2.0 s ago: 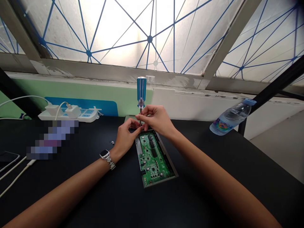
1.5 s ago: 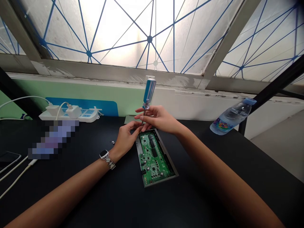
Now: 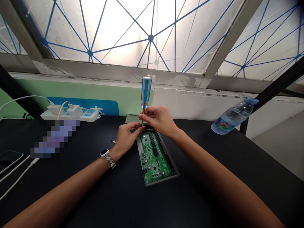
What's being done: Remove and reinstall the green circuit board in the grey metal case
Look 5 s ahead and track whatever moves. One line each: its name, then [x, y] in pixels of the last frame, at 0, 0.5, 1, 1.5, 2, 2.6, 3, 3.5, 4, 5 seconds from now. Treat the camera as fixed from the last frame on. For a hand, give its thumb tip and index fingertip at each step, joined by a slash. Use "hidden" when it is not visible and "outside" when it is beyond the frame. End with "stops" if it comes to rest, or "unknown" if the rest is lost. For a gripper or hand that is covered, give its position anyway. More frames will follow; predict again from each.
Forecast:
blue-handled screwdriver: [144, 104] [143, 103] [144, 104] [145, 104] [145, 104] [147, 103] [148, 104] [154, 105] [166, 95] [156, 104]
grey metal case with green circuit board: [156, 157] [156, 157] [156, 157] [156, 157] [156, 157] [156, 157] [157, 158] [159, 157] [159, 155] [151, 162]
left hand: [146, 127]/[146, 126] [146, 126]/[147, 126] [142, 129]/[145, 125] [140, 130]/[143, 131] [140, 130]/[143, 130] [140, 129]/[143, 130] [138, 132]/[141, 133] [135, 137]/[141, 130] [145, 146]/[143, 140] [140, 159]/[139, 161]
right hand: [139, 115]/[145, 121] [141, 108]/[139, 106] [142, 108]/[143, 106] [144, 109]/[148, 106] [142, 108]/[149, 106] [142, 106]/[150, 105] [146, 107]/[152, 105] [152, 103]/[154, 101] [165, 90]/[168, 92] [156, 98]/[161, 100]

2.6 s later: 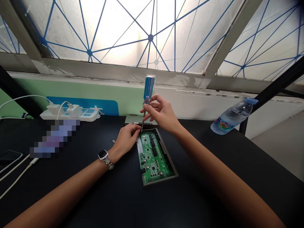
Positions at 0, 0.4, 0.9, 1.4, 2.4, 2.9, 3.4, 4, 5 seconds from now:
blue-handled screwdriver: [146, 103] [148, 104] [153, 104] [166, 95] [156, 104] [155, 107] [154, 109] [161, 108] [160, 104]
grey metal case with green circuit board: [155, 157] [156, 158] [159, 157] [159, 154] [150, 162] stops
small metal screw: [114, 142] [114, 142] [114, 142] [114, 142] [114, 142] hidden hidden [131, 130] [131, 126]
left hand: [139, 129]/[142, 130] [138, 132]/[141, 133] [134, 137]/[140, 130] [145, 145]/[143, 140] [140, 159]/[139, 161] [117, 141]/[120, 140] [113, 142]/[114, 143] [131, 130]/[130, 130] [127, 130]/[128, 129]
right hand: [141, 105]/[149, 105] [145, 107]/[151, 105] [151, 102]/[153, 101] [164, 90]/[167, 92] [155, 98]/[160, 100] [156, 101]/[158, 100] [153, 104]/[155, 102] [162, 95]/[167, 101] [156, 99]/[159, 100]

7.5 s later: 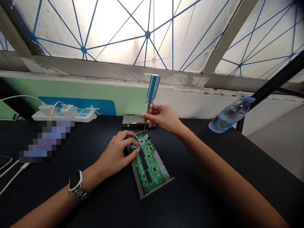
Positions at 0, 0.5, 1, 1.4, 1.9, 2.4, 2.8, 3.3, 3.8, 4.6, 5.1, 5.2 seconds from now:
left hand: [137, 148]/[137, 149] [137, 148]/[137, 149] [137, 148]/[137, 147] [132, 146]/[135, 134] [132, 145]/[133, 131] [132, 145]/[134, 133] [132, 145]/[134, 134] [132, 145]/[135, 136] stops
right hand: [139, 116]/[146, 119] [143, 114]/[142, 114] [144, 116]/[140, 112] [141, 115]/[144, 115] [140, 114]/[149, 115] [142, 114]/[144, 116] [141, 114]/[147, 116] [142, 117]/[147, 118] [142, 116]/[144, 117] [143, 115]/[142, 116] [141, 113]/[142, 110] [143, 110]/[141, 103]

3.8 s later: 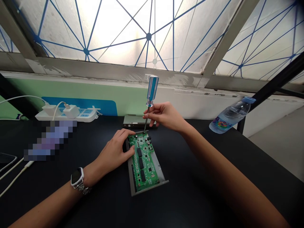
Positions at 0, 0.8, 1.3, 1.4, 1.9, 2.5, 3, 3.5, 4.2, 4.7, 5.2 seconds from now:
blue-handled screwdriver: [150, 104] [151, 105] [150, 104] [150, 103] [152, 104] [147, 103] [148, 103] [148, 103] [147, 104] [162, 103] [159, 104]
left hand: [133, 145]/[136, 136] [133, 145]/[136, 136] [133, 145]/[136, 136] [133, 145]/[136, 136] [133, 145]/[137, 136] [133, 145]/[137, 137] [132, 145]/[136, 137] [132, 144]/[135, 135] [112, 142]/[112, 142] [130, 133]/[129, 133] [127, 131]/[128, 130]
right hand: [143, 116]/[145, 117] [144, 115]/[143, 116] [142, 113]/[143, 110] [145, 110]/[142, 104] [147, 106]/[148, 104] [147, 106]/[144, 106] [146, 105]/[149, 106] [145, 106]/[151, 107] [144, 105]/[149, 106] [154, 96]/[164, 98] [151, 100]/[161, 100]

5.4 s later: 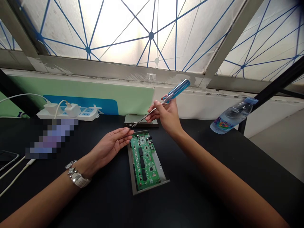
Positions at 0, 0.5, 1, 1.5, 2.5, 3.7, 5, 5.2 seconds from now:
blue-handled screwdriver: [161, 103] [162, 101] [158, 102] [152, 105] [143, 105] [147, 106] [146, 107] [143, 106]
grey metal case with green circuit board: [146, 161] [146, 161] [146, 161] [153, 163] stops
small metal screw: [131, 129] [130, 127] [141, 134] [139, 136] [139, 137] hidden hidden hidden
left hand: [128, 130]/[130, 129] [130, 128]/[131, 130] [132, 145]/[127, 135] [143, 157]/[138, 136] [145, 157]/[139, 136] [145, 129]/[144, 129] [144, 129]/[146, 129] [143, 128]/[146, 128]
right hand: [153, 99]/[162, 99] [154, 96]/[162, 98] [147, 103]/[154, 101] [142, 107]/[147, 103] [136, 122]/[136, 126] [138, 120]/[139, 118] [137, 122]/[137, 118] [140, 122]/[134, 117]

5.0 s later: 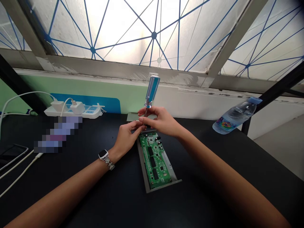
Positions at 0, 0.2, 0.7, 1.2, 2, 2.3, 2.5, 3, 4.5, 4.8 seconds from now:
blue-handled screwdriver: [148, 105] [145, 104] [145, 104] [147, 105] [145, 105] [146, 104] [147, 105] [146, 104] [183, 149] [177, 147]
grey metal case with green circuit board: [156, 160] [156, 160] [156, 160] [156, 160] [156, 160] [156, 160] [156, 160] [156, 160] [144, 159] [144, 159]
left hand: [146, 126]/[147, 126] [144, 126]/[148, 125] [147, 126]/[144, 124] [146, 126]/[145, 127] [144, 126]/[149, 126] [145, 126]/[149, 125] [145, 126]/[148, 125] [145, 146]/[142, 122] [135, 144]/[128, 123] [133, 149]/[129, 127]
right hand: [139, 119]/[139, 116] [142, 119]/[136, 114] [141, 117]/[145, 119] [139, 116]/[146, 118] [141, 117]/[143, 120] [143, 111]/[137, 105] [144, 108]/[138, 105] [145, 108]/[144, 107] [173, 137]/[178, 139] [164, 132]/[170, 130]

